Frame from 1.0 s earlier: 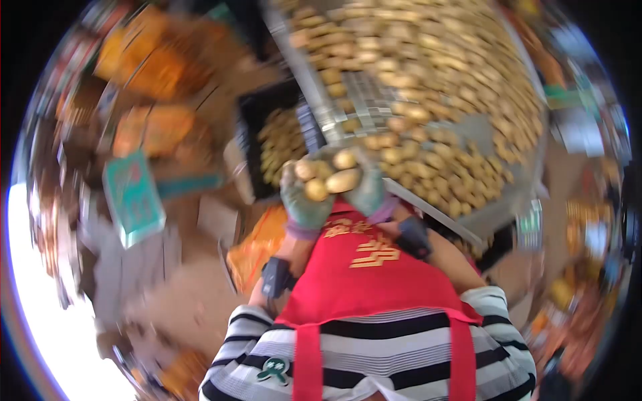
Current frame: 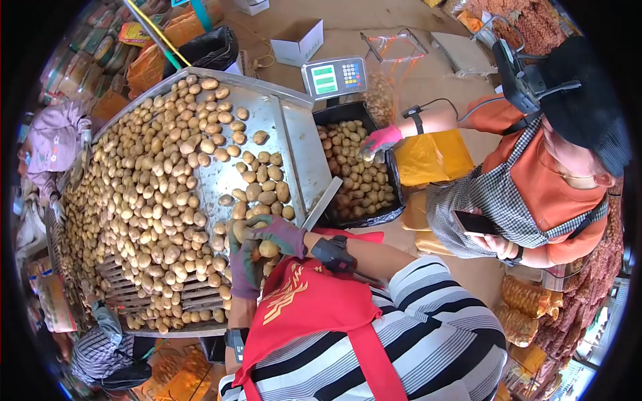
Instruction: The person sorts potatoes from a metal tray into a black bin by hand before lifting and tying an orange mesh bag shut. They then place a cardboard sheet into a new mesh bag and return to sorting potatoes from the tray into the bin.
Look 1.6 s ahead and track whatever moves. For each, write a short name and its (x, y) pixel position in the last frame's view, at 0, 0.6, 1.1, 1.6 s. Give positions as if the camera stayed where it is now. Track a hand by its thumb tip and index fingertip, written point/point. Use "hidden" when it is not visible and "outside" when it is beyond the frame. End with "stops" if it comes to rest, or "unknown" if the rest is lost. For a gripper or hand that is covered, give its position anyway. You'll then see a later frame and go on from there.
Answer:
handful of yellow potatoes: (260, 242) (289, 232) (310, 201) (424, 172)
small orange-brown potato: hidden (274, 252) (291, 226) (336, 212)
left hand: (249, 236)/(242, 219) (272, 234)/(260, 218) (304, 215)/(294, 198) (344, 193)/(342, 188)
right hand: (248, 236)/(244, 226) (290, 208)/(269, 225) (318, 193)/(313, 189) (447, 177)/(432, 165)

